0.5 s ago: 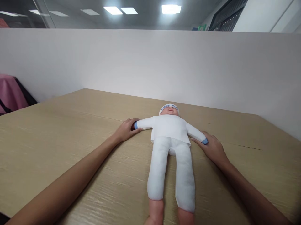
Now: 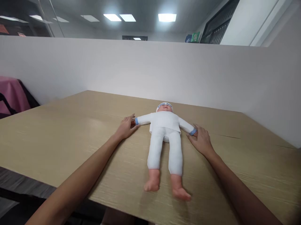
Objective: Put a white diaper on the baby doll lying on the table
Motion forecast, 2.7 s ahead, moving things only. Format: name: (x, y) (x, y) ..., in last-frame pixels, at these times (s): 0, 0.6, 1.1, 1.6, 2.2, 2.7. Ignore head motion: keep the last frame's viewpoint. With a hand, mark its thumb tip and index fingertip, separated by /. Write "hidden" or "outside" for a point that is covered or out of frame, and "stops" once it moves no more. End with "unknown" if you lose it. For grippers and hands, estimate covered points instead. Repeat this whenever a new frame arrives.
left hand: (139, 124)/(136, 115) outside outside outside outside outside
right hand: (188, 133)/(192, 125) outside outside unknown

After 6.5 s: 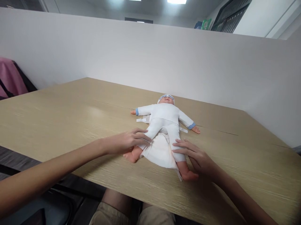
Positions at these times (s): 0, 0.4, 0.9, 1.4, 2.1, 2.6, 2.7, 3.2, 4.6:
white diaper: (161, 146) (161, 146) (169, 128) (166, 125) (166, 132) (165, 133) (165, 132) (165, 131) (161, 131)
left hand: (134, 145)/(152, 146) (147, 158)/(151, 147) (156, 115)/(156, 119) (161, 109)/(158, 116) (182, 120)/(177, 119) (183, 134)/(179, 125) (182, 134)/(179, 125) (180, 134)/(182, 115) (141, 124)/(135, 125)
right hand: (186, 151)/(174, 153) (172, 166)/(169, 152) (182, 124)/(181, 130) (176, 115)/(173, 119) (184, 135)/(188, 137) (186, 132)/(192, 142) (188, 128)/(193, 138) (178, 127)/(177, 123) (152, 121)/(155, 117)

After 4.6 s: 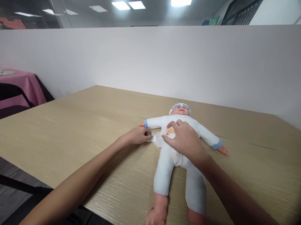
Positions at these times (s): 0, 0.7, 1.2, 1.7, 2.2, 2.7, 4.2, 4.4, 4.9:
white diaper: (178, 148) (180, 147) (179, 147) (181, 149) (183, 147) (182, 147) (183, 150) stops
left hand: (153, 137)/(145, 138) (177, 124)/(173, 132) (172, 125)/(168, 127) (173, 142)/(171, 140) (179, 165)/(170, 160) (177, 163)/(169, 163) (175, 157)/(165, 148) (176, 161)/(171, 155) (174, 150)/(172, 153)
right hand: (165, 134)/(169, 129) (167, 130)/(169, 117) (173, 126)/(170, 120) (188, 139)/(182, 136) (189, 165)/(193, 172) (189, 170)/(186, 166) (193, 163)/(197, 162) (191, 166)/(191, 163) (195, 163)/(194, 165)

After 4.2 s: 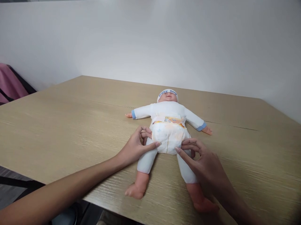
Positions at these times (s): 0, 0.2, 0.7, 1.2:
left hand: (161, 143)/(152, 134) (161, 145)/(158, 141) (158, 135)/(158, 139) (154, 132)/(151, 137)
right hand: (177, 146)/(182, 146) (175, 150)/(176, 147) (179, 147)/(179, 148) (194, 140)/(194, 144)

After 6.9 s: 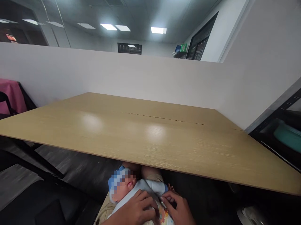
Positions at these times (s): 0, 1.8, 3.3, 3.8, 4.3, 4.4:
baby doll in white outfit: (146, 203) (137, 222) outside stops
white diaper: (164, 215) hidden (159, 200) (161, 203) stops
left hand: outside/(158, 221) outside outside outside stops

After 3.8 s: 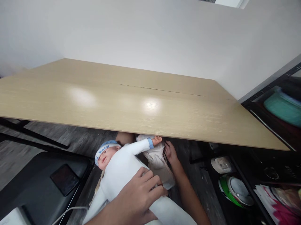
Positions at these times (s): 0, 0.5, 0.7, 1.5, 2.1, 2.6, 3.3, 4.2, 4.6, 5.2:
baby doll in white outfit: (133, 187) (133, 187) (133, 188) (132, 189) (132, 189) (133, 207) (152, 133) (149, 99) (150, 93) (148, 89)
white diaper: (157, 161) (158, 160) (158, 160) (152, 157) (153, 141) stops
left hand: (161, 206)/(165, 193) (161, 205)/(165, 193) (162, 205)/(165, 193) (160, 207)/(165, 193) (157, 218)/(164, 200) unknown
right hand: (165, 137)/(164, 138) (168, 137)/(168, 137) (164, 142)/(164, 140) (148, 148)/(152, 137) (136, 150)/(135, 147) (140, 157)/(134, 148) (171, 118)/(173, 120) (163, 93)/(167, 94) (163, 89)/(166, 89) (166, 89)/(169, 83)

